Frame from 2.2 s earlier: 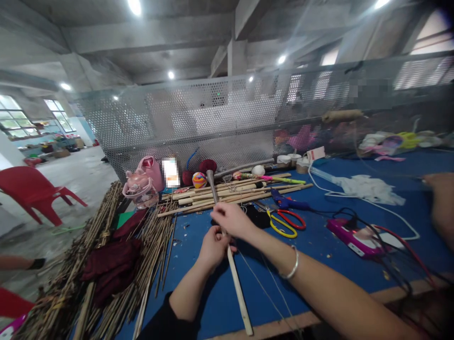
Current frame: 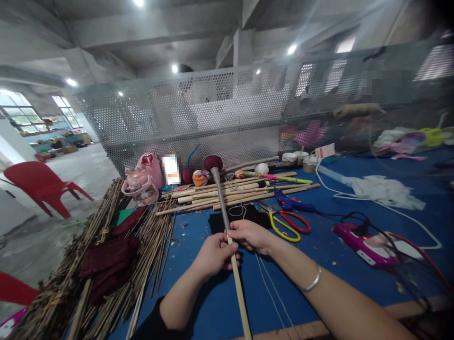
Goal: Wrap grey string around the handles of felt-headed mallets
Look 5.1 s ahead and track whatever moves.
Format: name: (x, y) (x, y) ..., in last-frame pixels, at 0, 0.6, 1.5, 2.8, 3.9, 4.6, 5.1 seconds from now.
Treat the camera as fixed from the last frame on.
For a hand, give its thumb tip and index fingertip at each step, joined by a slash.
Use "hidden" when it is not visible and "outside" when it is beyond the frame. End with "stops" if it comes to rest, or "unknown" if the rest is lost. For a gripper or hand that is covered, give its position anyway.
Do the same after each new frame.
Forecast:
wooden mallet with maroon head: (230, 240) (228, 242) (232, 229) (230, 216) (227, 233) stops
grey string: (265, 279) (265, 286) (265, 274) (258, 256) (262, 276) (266, 277) (265, 278)
left hand: (241, 243)/(235, 245) (238, 243)/(234, 249) (207, 194)/(202, 187) unknown
right hand: (226, 233)/(227, 236) (224, 232)/(223, 234) (227, 229)/(231, 230) (226, 217)/(230, 219) (221, 220)/(225, 223) (226, 222)/(225, 225) (224, 224)/(224, 226)

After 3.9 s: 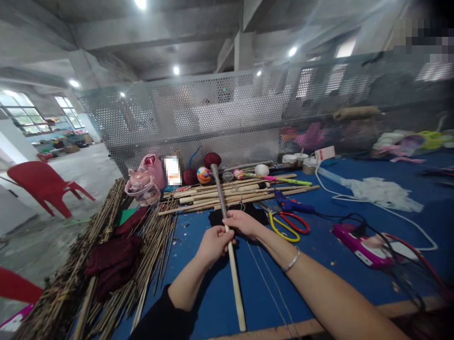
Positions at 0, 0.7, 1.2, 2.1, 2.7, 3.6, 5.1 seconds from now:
left hand: (237, 230)/(235, 236) (236, 229)/(239, 232) (234, 228)/(236, 232) (234, 227)/(239, 234) (232, 227)/(235, 234) (226, 223)/(230, 235) (238, 234)/(234, 237)

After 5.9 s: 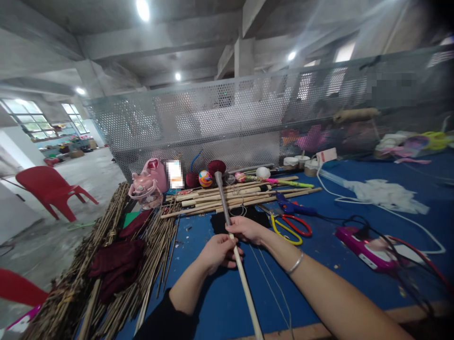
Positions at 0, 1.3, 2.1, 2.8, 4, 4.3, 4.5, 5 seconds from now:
grey string: (267, 276) (267, 275) (266, 275) (266, 274) (270, 285) (271, 284) stops
left hand: (240, 238)/(240, 243) (245, 241)/(240, 241) (242, 242)/(239, 244) (243, 242)/(235, 244) (235, 232)/(235, 233) (238, 237)/(239, 234) (236, 232)/(234, 230) (233, 233)/(235, 236)
right hand: (226, 227)/(229, 228) (225, 222)/(229, 224) (223, 229)/(227, 228) (225, 226)/(229, 226) (229, 231)/(229, 235) (231, 234)/(231, 238) (230, 229)/(234, 231) (228, 229)/(229, 232)

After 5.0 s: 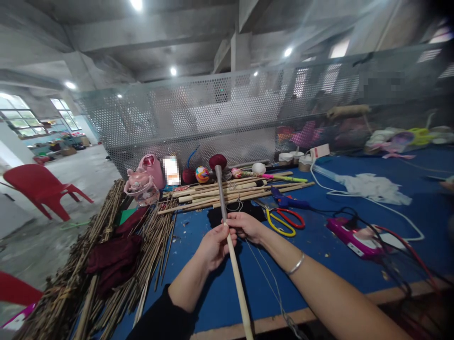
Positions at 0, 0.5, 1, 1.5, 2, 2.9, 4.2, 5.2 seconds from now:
left hand: (230, 227)/(231, 229) (236, 236)/(229, 241) (234, 231)/(232, 239) (235, 233)/(230, 236) (235, 235)/(230, 237) (238, 234)/(231, 240) (238, 234)/(232, 239) (241, 243)/(236, 238)
right hand: (225, 222)/(225, 225) (218, 225)/(219, 229) (219, 224)/(219, 227) (223, 229)/(218, 225) (218, 226)/(222, 227) (218, 226)/(224, 227) (219, 230)/(223, 230) (227, 233)/(222, 228)

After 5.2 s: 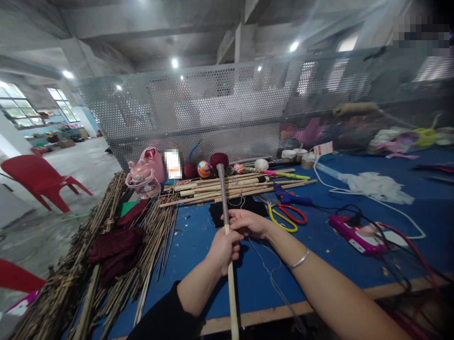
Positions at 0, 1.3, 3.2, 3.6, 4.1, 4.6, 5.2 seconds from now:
wooden mallet with maroon head: (227, 230) (228, 223) (224, 218) (225, 218) stops
grey string: (268, 268) (271, 262) (254, 256) (255, 257) (254, 256) (257, 263) (257, 264)
blue hot glue gun: (288, 196) (288, 196) (289, 183) (283, 181) (333, 162) (299, 181) (256, 207)
left hand: (245, 237)/(239, 232) (241, 227)/(233, 236) (227, 213)/(231, 216) (228, 213)/(231, 216) (233, 213)/(235, 217) stops
right hand: (230, 227)/(226, 222) (228, 215)/(233, 218) (289, 189)/(290, 183) (283, 189)/(280, 186) (317, 176)/(320, 168) unknown

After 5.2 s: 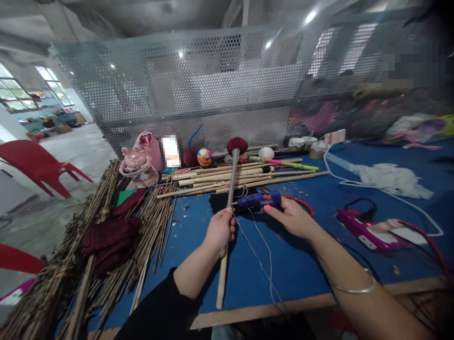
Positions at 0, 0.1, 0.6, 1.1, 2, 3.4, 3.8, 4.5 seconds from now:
blue hot glue gun: (260, 200) (259, 200) (259, 201) (260, 201) (261, 200) (293, 179) (303, 182) hidden
right hand: (264, 205)/(260, 202) (264, 206)/(260, 204) (264, 208)/(259, 206) (263, 208)/(258, 205) (265, 207)/(260, 203) (303, 187)/(298, 180) (235, 199)/(232, 197) (235, 149)/(234, 149)

